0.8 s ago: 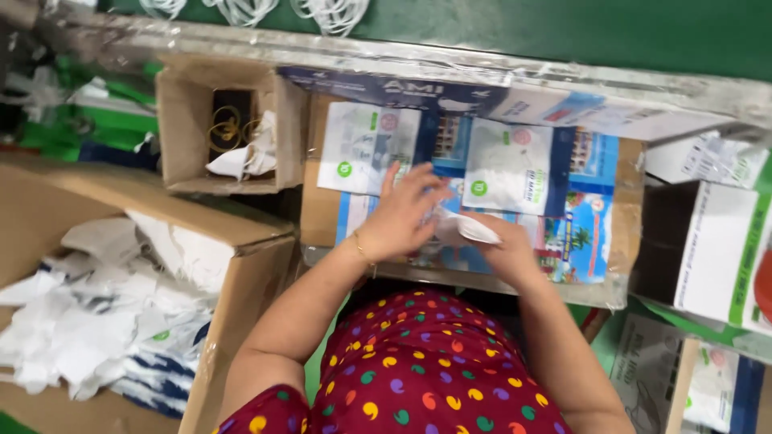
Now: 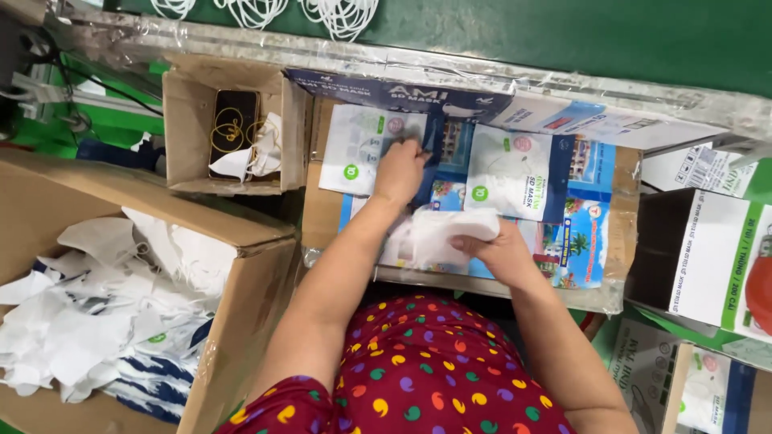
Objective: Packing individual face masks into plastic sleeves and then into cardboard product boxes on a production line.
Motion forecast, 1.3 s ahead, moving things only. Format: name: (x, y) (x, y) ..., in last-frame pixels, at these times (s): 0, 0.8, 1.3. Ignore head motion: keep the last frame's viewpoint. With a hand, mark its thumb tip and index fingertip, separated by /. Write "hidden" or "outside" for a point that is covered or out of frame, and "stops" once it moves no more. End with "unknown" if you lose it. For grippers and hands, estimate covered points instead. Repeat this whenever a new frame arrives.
white folded face masks: (451, 236) (465, 200) hidden
plastic mask sleeve with navy edge: (374, 151) (431, 233) (437, 243)
left hand: (419, 153)/(415, 148) (447, 179)/(439, 158) (455, 195)/(450, 186)

